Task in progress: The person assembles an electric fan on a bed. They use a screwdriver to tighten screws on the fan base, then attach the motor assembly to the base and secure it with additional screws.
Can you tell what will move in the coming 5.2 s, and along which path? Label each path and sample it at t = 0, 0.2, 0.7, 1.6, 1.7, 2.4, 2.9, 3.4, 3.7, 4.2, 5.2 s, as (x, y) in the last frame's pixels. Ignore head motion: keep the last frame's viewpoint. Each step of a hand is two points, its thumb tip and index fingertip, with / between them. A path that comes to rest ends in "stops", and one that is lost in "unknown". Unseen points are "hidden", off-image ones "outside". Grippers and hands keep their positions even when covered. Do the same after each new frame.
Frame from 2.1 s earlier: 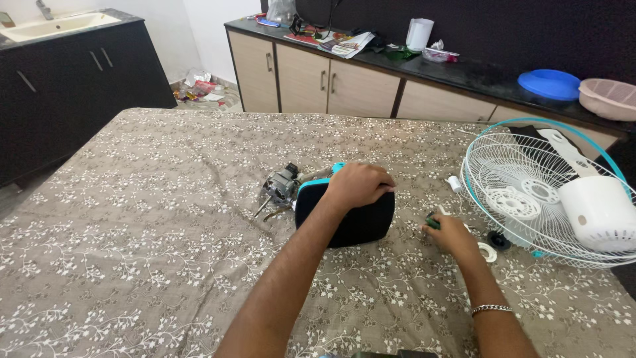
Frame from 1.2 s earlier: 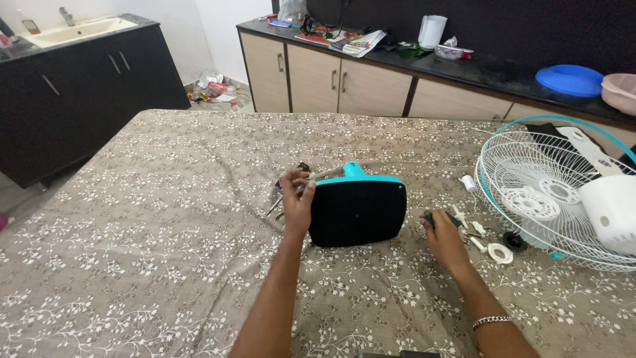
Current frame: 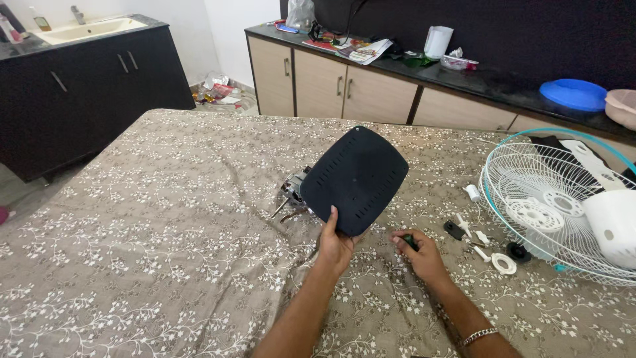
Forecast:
black and teal fan base: (355, 181) (356, 182) (357, 185) (367, 188) stops
green-handled screwdriver: (408, 240) (392, 240) (373, 243) (372, 249) (372, 248) (371, 248) (371, 248) (368, 245) (373, 248) (373, 248) (387, 245)
left hand: (333, 209)/(341, 205) (332, 211)/(341, 205) (327, 218)/(336, 211) (336, 216)/(341, 209) (334, 216)/(339, 208) (334, 217)/(339, 207) (336, 216)/(339, 209) (336, 217)/(339, 210) (337, 217)/(341, 210) (334, 216)/(338, 211) (345, 216)/(348, 210)
right hand: (396, 240)/(392, 235) (379, 240)/(374, 238) (361, 244)/(356, 241) (362, 247)/(360, 237) (361, 246)/(363, 236) (358, 247)/(360, 237) (356, 248)/(363, 241) (356, 247)/(366, 242) (358, 248)/(369, 247) (359, 248)/(365, 242) (382, 248)/(385, 240)

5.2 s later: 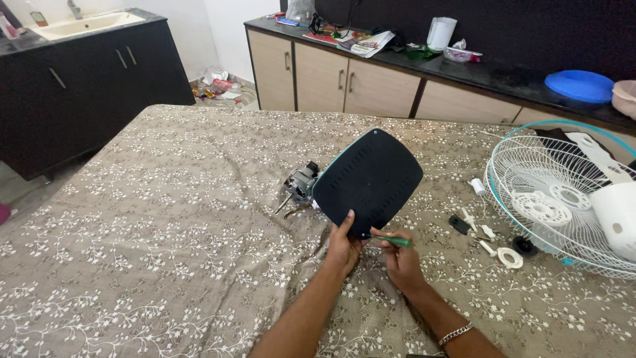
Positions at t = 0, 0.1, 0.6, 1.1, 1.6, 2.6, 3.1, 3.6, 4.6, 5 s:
green-handled screwdriver: (392, 240) (390, 240) (379, 249) (385, 243) (385, 243) (379, 245) (380, 245) stops
right hand: (386, 243)/(389, 235) (384, 244)/(387, 236) (372, 251)/(376, 239) (379, 246)/(385, 235) (378, 248)/(385, 238) (376, 251)/(378, 234) (374, 252)/(374, 240) (375, 251)/(375, 241) (373, 253)/(371, 248) (375, 253)/(375, 249)

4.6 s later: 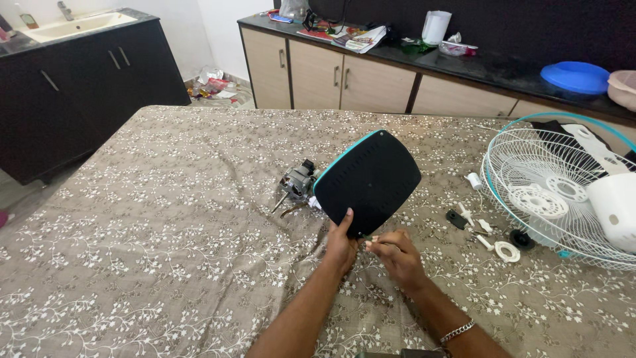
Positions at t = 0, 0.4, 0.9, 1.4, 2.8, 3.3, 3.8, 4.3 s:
black and teal fan base: (368, 183) (367, 182) (363, 182) (366, 182) (371, 194) (369, 198) (368, 197) (351, 188)
green-handled screwdriver: (384, 243) (382, 241) (370, 238) (372, 239) (454, 229) (446, 233) (430, 222) (407, 218)
small silver screw: (360, 234) (360, 234) (357, 232) (358, 232) hidden hidden hidden (312, 224)
left hand: (349, 210)/(347, 203) (347, 210)/(344, 204) (345, 210)/(343, 204) (347, 211)/(344, 203) (341, 208)/(331, 203) (335, 207)/(328, 204) (327, 211)/(331, 204) (349, 216)/(338, 208)
right hand: (370, 250)/(368, 244) (372, 249)/(372, 245) (373, 249)/(370, 237) (366, 250)/(368, 242) (439, 238)/(446, 233) (441, 241)/(445, 236) (415, 226)/(417, 224) (397, 212)/(390, 222)

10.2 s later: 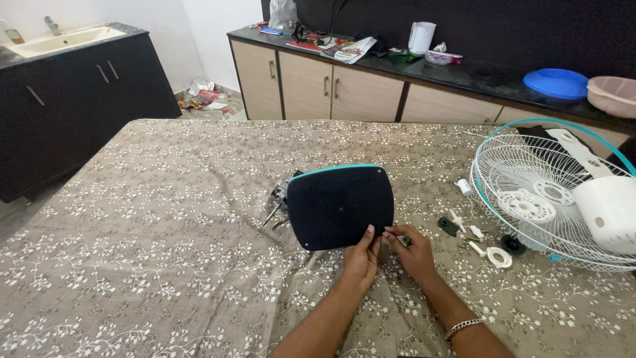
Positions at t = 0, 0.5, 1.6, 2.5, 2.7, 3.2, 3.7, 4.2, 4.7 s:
green-handled screwdriver: (403, 239) (403, 240) (402, 242) (403, 244) (402, 240) (416, 230) (415, 233) (408, 237) (410, 237)
right hand: (388, 236)/(388, 229) (388, 236)/(387, 229) (387, 239)/(387, 230) (389, 240)/(384, 229) (387, 237)/(392, 234) (440, 217)/(419, 226) (405, 234)/(405, 229) (397, 240)/(401, 232) (398, 238)/(404, 232)

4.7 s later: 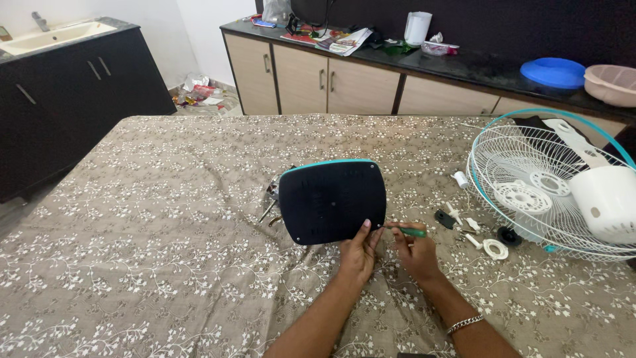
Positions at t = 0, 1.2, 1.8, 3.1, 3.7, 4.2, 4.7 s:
green-handled screwdriver: (407, 231) (395, 237) (392, 235) (389, 236) (391, 236) (393, 239) (395, 241)
right hand: (395, 232)/(401, 226) (383, 244)/(384, 238) (395, 246)/(388, 239) (382, 250)/(382, 244) (384, 249)/(382, 241) (385, 246)/(385, 242) (391, 244)/(391, 240)

